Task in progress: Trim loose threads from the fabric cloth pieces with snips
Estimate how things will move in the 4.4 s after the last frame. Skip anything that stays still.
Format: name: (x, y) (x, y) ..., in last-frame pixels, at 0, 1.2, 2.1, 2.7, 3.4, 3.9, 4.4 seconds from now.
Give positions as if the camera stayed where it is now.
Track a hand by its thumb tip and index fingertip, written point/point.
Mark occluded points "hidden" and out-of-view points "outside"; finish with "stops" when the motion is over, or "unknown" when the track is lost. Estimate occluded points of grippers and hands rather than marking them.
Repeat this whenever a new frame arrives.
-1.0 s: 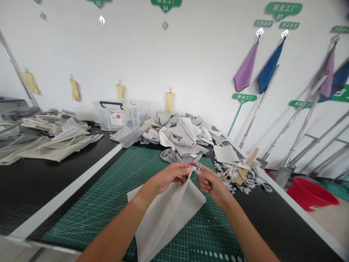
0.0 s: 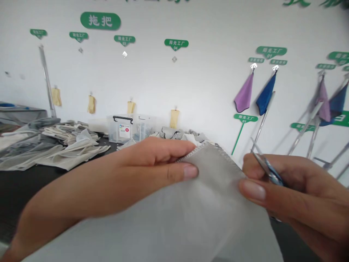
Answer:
light gray fabric cloth: (185, 222) (179, 226) (180, 238) (180, 244) stops
blue-handled thread snips: (268, 169) (194, 183) (195, 185) (191, 186) (187, 187) stops
left hand: (184, 162)/(188, 159) (186, 180)/(186, 183) (185, 183)/(186, 184) (184, 182)/(185, 184) (184, 183)/(185, 185) (184, 184)/(184, 187) (184, 184)/(184, 188)
right hand: (237, 183)/(249, 195) (190, 184)/(192, 190) (191, 185)/(191, 190) (191, 187)/(188, 187) (189, 188)/(189, 192) (188, 189)/(188, 192) (187, 190)/(188, 192)

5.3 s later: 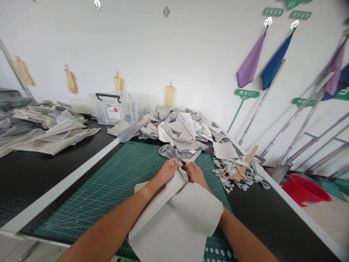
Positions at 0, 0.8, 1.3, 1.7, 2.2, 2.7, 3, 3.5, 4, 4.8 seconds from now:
light gray fabric cloth: (175, 215) (181, 202) (169, 176) (202, 201) (179, 204) (174, 204) (171, 206) (170, 214) stops
blue-handled thread snips: hidden hidden (331, 127) (242, 157) (215, 167) (185, 155) (177, 159) (177, 159) (178, 159) (176, 162)
left hand: (180, 163)/(181, 166) (168, 176)/(170, 176) (114, 136)/(123, 131) (133, 130)/(137, 123) (161, 163)/(161, 164) (168, 161)/(171, 162) stops

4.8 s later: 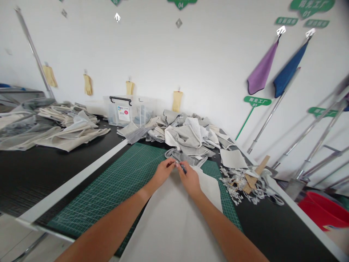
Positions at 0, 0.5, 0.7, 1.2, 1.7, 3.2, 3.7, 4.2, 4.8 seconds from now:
light gray fabric cloth: (174, 222) (174, 222) (174, 222) (174, 221) (174, 222) (185, 189) (204, 216) (186, 218) (180, 217)
blue-handled thread snips: (183, 167) (183, 168) (182, 169) (182, 169) (183, 170) (292, 152) (259, 172) (242, 182) (169, 160)
left hand: (176, 164)/(178, 164) (177, 165)/(177, 168) (177, 165)/(176, 169) (177, 164)/(177, 168) (177, 165)/(178, 168) (136, 185)/(132, 184) (132, 154)/(135, 151) (161, 173)/(159, 170) (162, 164)/(163, 165)
right hand: (179, 165)/(179, 165) (179, 166)/(179, 167) (179, 166)/(179, 167) (179, 166)/(179, 168) (180, 166)/(179, 169) (265, 148)/(275, 161) unknown

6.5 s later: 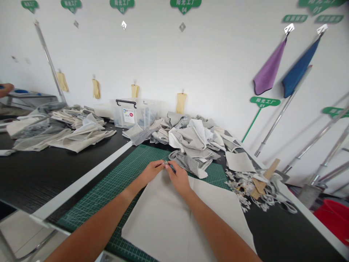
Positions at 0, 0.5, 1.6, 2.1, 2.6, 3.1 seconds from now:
light gray fabric cloth: (184, 220) (183, 220) (187, 211) (188, 189) (210, 196) (188, 209)
blue-handled thread snips: (171, 167) (171, 168) (180, 159) (233, 141) (228, 159) (224, 174)
left hand: (166, 164)/(167, 169) (166, 165)/(166, 171) (167, 176)/(170, 176) (150, 157)/(154, 158) (130, 105)/(138, 104) (168, 166)/(170, 158)
right hand: (168, 166)/(167, 164) (169, 166)/(167, 165) (176, 159)/(177, 164) (222, 140)/(226, 151) unknown

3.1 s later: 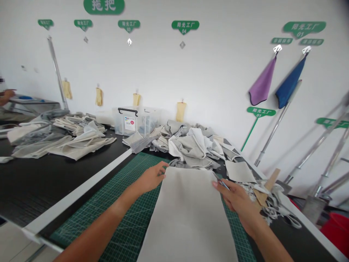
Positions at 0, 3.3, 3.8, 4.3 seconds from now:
light gray fabric cloth: (188, 222) (230, 158) (198, 220) (188, 222)
blue-handled thread snips: (224, 185) hidden hidden (265, 216)
left hand: (169, 176)/(171, 168) (131, 58)/(137, 89) (138, 163)/(135, 170) (148, 180)/(151, 180)

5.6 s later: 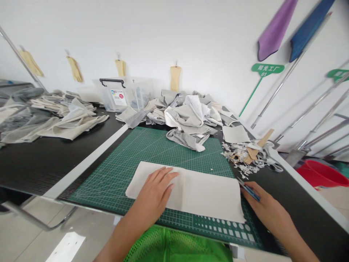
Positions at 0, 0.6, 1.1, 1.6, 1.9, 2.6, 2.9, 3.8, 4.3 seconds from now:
light gray fabric cloth: (184, 191) (189, 192) (186, 192) (187, 191) (187, 191) (182, 187) (164, 190) (163, 188) (162, 191)
left hand: (172, 186)/(181, 175) (187, 194)/(187, 175) (180, 188)/(181, 172) (154, 179)/(153, 164) (154, 179)/(153, 164) (153, 178)/(153, 165) (146, 174)/(149, 166) (140, 175)/(136, 171) (151, 177)/(153, 165)
right hand: (245, 188)/(244, 187) (230, 184)/(225, 174) (195, 187)/(193, 173) (229, 186)/(227, 178) (230, 186)/(232, 181) (204, 163)/(200, 162) (158, 163)/(158, 164) (178, 169)/(180, 175) (176, 176)/(174, 173)

